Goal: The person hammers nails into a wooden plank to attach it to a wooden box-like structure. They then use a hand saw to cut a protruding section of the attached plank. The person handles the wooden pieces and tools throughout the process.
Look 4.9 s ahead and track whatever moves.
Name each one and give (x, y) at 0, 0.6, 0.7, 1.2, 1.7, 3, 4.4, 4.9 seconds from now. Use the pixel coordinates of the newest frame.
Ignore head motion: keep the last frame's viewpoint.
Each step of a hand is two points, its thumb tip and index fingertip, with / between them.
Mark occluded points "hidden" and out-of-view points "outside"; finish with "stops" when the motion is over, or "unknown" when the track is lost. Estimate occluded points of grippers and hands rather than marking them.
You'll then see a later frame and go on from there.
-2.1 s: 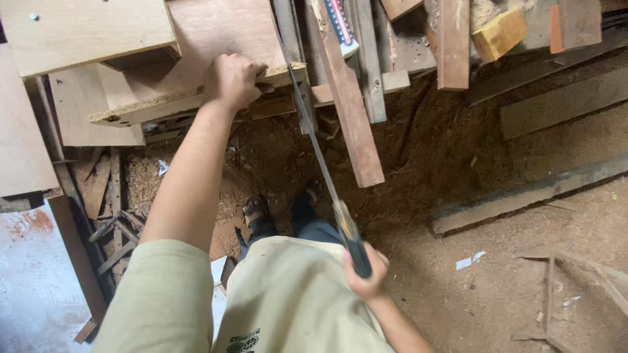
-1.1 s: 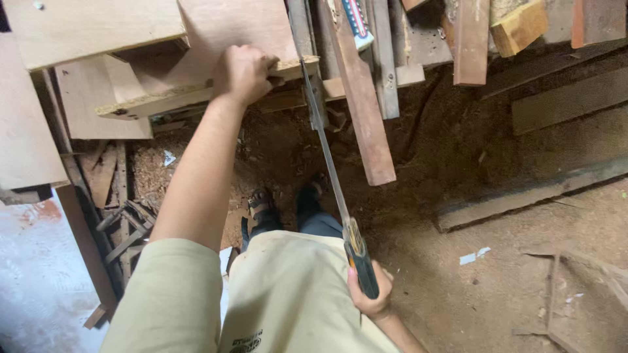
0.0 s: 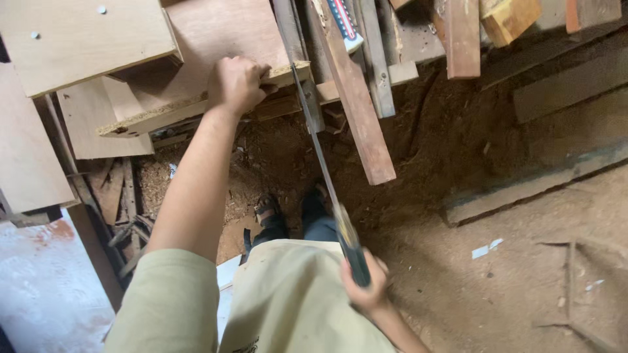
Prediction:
hand saw with black and orange handle: (332, 193) (310, 152) (304, 129) (312, 130) (312, 140) (329, 195) (332, 185) (305, 121)
right hand: (342, 259)/(346, 253) (314, 221)/(321, 221) (309, 206)/(318, 204) (317, 204)/(322, 206) (319, 207)/(327, 204) (336, 264)/(339, 264) (345, 259)/(350, 259) (312, 191)/(319, 189)

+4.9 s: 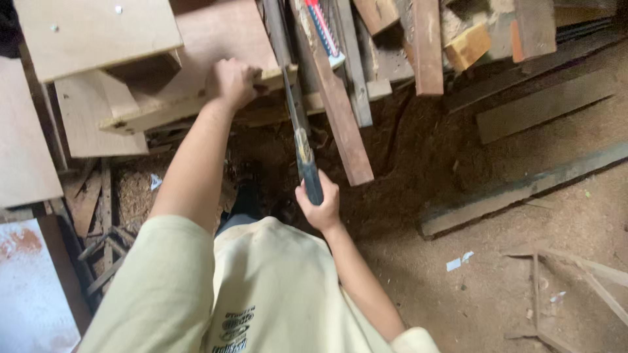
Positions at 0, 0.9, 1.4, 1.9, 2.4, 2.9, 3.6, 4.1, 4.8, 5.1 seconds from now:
hand saw with black and orange handle: (297, 126) (318, 178) (300, 131) (318, 173) (345, 225) (317, 161) (318, 163) (306, 144) (308, 139) (333, 192)
left hand: (258, 92)/(251, 78) (261, 94)/(255, 89) (262, 92)/(256, 88) (260, 91)/(255, 93) (261, 87)/(258, 92) (262, 97)/(260, 95) (261, 73)/(262, 88) (254, 81)/(254, 94) (260, 93)/(263, 96) (268, 96)/(259, 91)
right hand: (300, 189)/(307, 187) (332, 245)/(335, 246) (309, 197)/(310, 196) (328, 237)/(329, 240) (366, 301)/(366, 288) (334, 225)/(331, 219) (332, 225)/(331, 223) (319, 200)/(317, 196) (320, 190)/(321, 188) (356, 265)/(356, 259)

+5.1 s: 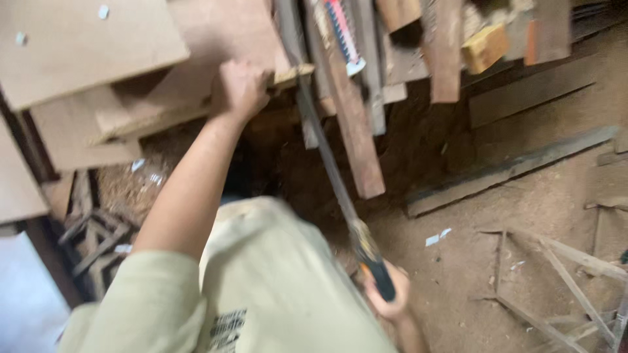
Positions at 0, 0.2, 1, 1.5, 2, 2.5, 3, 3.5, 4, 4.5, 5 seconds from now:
hand saw with black and orange handle: (345, 204) (361, 225) (334, 174) (369, 225) (337, 163) (324, 131) (363, 216) (313, 127) (308, 133) (338, 218) (319, 151)
left hand: (273, 92)/(263, 85) (257, 76)/(255, 87) (265, 81)/(248, 82) (270, 65)/(261, 75) (266, 75)/(257, 78) (272, 75)/(259, 76) (265, 58)/(259, 79) (256, 84)/(266, 85) (259, 80)/(266, 85) (265, 82)/(258, 78) (258, 80)/(237, 69)
right hand: (370, 281)/(370, 275) (390, 299)/(386, 284) (349, 236)/(349, 237) (399, 313)/(393, 298) (355, 232)/(359, 234) (337, 196)/(340, 199) (397, 297)/(392, 288) (324, 206)/(326, 199) (306, 201)/(307, 197) (356, 311)/(357, 303) (332, 219)/(331, 215)

